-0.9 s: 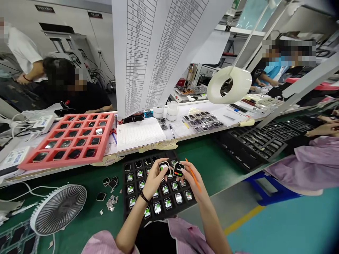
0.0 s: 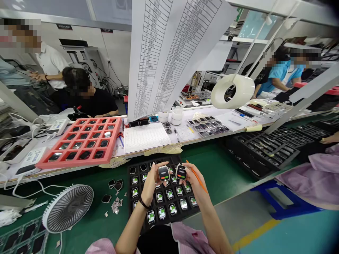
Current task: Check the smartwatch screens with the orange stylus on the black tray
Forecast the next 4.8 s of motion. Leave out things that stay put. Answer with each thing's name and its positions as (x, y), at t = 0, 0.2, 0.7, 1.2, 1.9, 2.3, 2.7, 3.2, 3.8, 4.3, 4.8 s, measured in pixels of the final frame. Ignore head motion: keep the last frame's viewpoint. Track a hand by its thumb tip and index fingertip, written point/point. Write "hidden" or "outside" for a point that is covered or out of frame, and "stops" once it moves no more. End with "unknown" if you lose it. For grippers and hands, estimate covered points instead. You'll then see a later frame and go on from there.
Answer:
left hand: (156, 162)/(168, 163) (161, 166)/(166, 162) (164, 168)/(168, 163) (163, 168)/(168, 162) (165, 170)/(166, 161) (170, 174)/(167, 161) (171, 175)/(167, 161) (164, 169)/(168, 163) (169, 174)/(167, 161) (168, 173)/(167, 163) (166, 173)/(167, 163)
right hand: (186, 168)/(182, 167) (187, 169)/(183, 167) (188, 169)/(184, 167) (188, 169)/(185, 168) (182, 174)/(183, 165) (184, 172)/(183, 166) (185, 171)/(183, 168) (186, 170)/(183, 169) (182, 175)/(183, 168) (182, 174)/(183, 169) (186, 171)/(183, 170)

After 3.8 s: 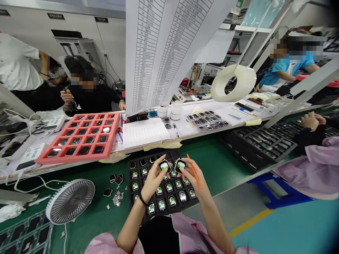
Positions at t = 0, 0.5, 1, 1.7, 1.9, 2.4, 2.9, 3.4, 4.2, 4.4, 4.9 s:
orange stylus: (194, 172) (194, 172) (195, 172) (194, 172) (194, 172) (193, 172) (192, 173) (191, 172) (192, 172) (190, 172) (184, 176)
square smartwatch body: (164, 167) (164, 167) (164, 168) (162, 166) (163, 167) (163, 168) (162, 171) (164, 167) (163, 167) (166, 171) (169, 174)
square smartwatch body: (180, 166) (180, 168) (181, 168) (180, 165) (181, 166) (180, 167) (180, 171) (180, 167) (179, 168) (177, 169) (173, 172)
left hand: (168, 167)/(166, 155) (167, 167)/(166, 157) (165, 166)/(166, 157) (168, 169)/(164, 155) (164, 165)/(164, 157) (168, 170)/(166, 159) (167, 166)/(168, 165) (169, 171)/(166, 156) (170, 172)/(165, 156) (171, 176)/(169, 161) (169, 179)/(176, 167)
right hand: (181, 168)/(182, 161) (181, 167)/(182, 163) (184, 164)/(182, 164) (181, 168)/(182, 160) (181, 167)/(182, 161) (179, 169)/(181, 163) (179, 165)/(179, 167) (176, 170)/(180, 162) (180, 166)/(179, 162) (181, 165)/(177, 163) (172, 173)/(170, 162)

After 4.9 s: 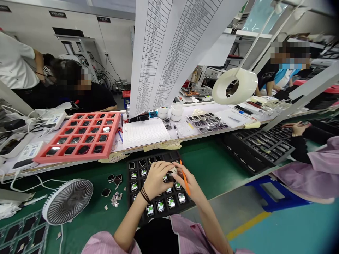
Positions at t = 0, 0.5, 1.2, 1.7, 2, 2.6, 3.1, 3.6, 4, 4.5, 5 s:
orange stylus: (185, 177) (190, 180) (190, 182) (206, 192) (207, 191) (204, 191) (202, 192) (203, 192) (202, 192) (187, 174) (190, 169)
square smartwatch body: (169, 175) (172, 180) (173, 178) (168, 177) (169, 177) (168, 176) (168, 176) (168, 176) (168, 176) (166, 171) (171, 166)
square smartwatch body: (174, 174) (177, 179) (177, 177) (173, 174) (173, 175) (172, 174) (172, 173) (172, 173) (172, 173) (171, 168) (176, 162)
left hand: (170, 180)/(177, 168) (169, 185)/(178, 170) (171, 182)/(179, 170) (167, 181)/(173, 165) (167, 182)/(173, 165) (166, 180)/(173, 164) (170, 181)/(172, 164) (168, 181)/(173, 164) (168, 181)/(172, 165) (167, 176)/(171, 161) (174, 169)/(174, 158)
right hand: (173, 175)/(171, 163) (177, 178)/(170, 172) (173, 182)/(169, 170) (199, 178)/(182, 187) (200, 176)/(183, 186) (195, 176)/(177, 184) (190, 177)/(174, 188) (196, 177)/(179, 189) (193, 177)/(176, 187) (170, 173)/(181, 174) (178, 162)/(185, 169)

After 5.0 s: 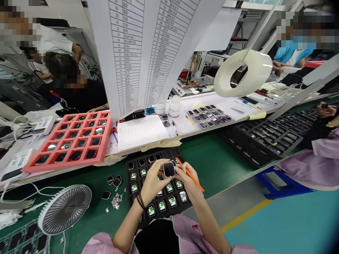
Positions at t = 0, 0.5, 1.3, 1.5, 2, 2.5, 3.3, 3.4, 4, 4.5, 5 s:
orange stylus: (190, 175) (184, 161) (163, 166) (148, 171) (143, 172) (149, 165) (160, 173) (160, 173) (163, 179) (164, 178) (166, 177)
square smartwatch body: (169, 169) (162, 162) (167, 156) (167, 156) (167, 156) (167, 156) (167, 156) (167, 156) hidden hidden hidden
square smartwatch body: (175, 164) (176, 158) (175, 154) stops
square smartwatch body: (143, 172) (143, 172) (143, 172) (143, 172) (144, 173) (142, 167) (148, 174) (148, 175) (148, 177) (149, 176) (150, 173)
left hand: (172, 175)/(172, 163) (163, 164)/(164, 157) (138, 173)/(138, 168) (134, 177)/(132, 173) (137, 175)/(135, 173) (134, 173)/(132, 167) (133, 175)/(135, 168) (134, 177)/(135, 169) (130, 179)/(134, 171) (128, 181)/(132, 171) (132, 182)/(131, 170)
right hand: (177, 167)/(185, 174) (177, 154)/(182, 160) (160, 161)/(160, 166) (146, 171)/(143, 172) (138, 173)/(139, 170) (144, 163)/(142, 164) (150, 169)/(146, 167) (149, 172)/(146, 166) (150, 178)/(147, 168) (150, 176)/(148, 168) (153, 173)/(149, 165)

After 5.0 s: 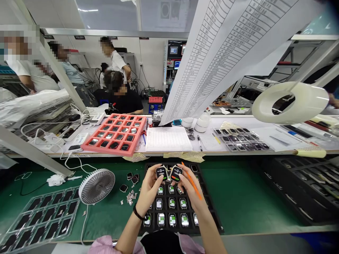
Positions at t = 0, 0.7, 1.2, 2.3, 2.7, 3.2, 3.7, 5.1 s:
square smartwatch body: (161, 173) (161, 173) (163, 177) (164, 178) (164, 180) (164, 177) (165, 179) (164, 176)
square smartwatch body: (176, 173) (176, 172) (177, 177) (180, 177) stops
left hand: (162, 175)/(161, 166) (160, 172)/(161, 165) (161, 172)/(163, 171) (165, 176)/(164, 170) (163, 174)/(165, 173) (164, 176)/(164, 171) (167, 179)/(166, 172) (168, 181)/(164, 169)

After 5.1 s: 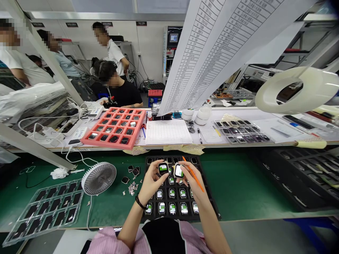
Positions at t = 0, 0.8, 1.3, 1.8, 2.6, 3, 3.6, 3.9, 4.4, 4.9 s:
orange stylus: (193, 174) (192, 173) (194, 174) (192, 173) (183, 176) (186, 179) (185, 180) (193, 177) (203, 189) (203, 190)
square smartwatch body: (163, 168) (163, 168) (162, 169) (162, 168) (169, 174) (169, 178) stops
square smartwatch body: (180, 171) (179, 169) (181, 170) (180, 168) (173, 172) stops
left hand: (167, 173)/(164, 161) (166, 172)/(163, 162) (165, 171)/(163, 162) (167, 174)/(163, 162) (170, 179)/(174, 169) (172, 182)/(175, 169) (170, 181)/(177, 169) (173, 180)/(174, 166) stops
right hand: (181, 166)/(178, 164) (180, 168)/(178, 162) (179, 167)/(180, 165) (177, 172)/(178, 163) (172, 176)/(169, 165) (174, 177)/(169, 169) (171, 180)/(169, 170) (187, 167)/(179, 160) (199, 175)/(182, 184) (197, 177)/(181, 184)

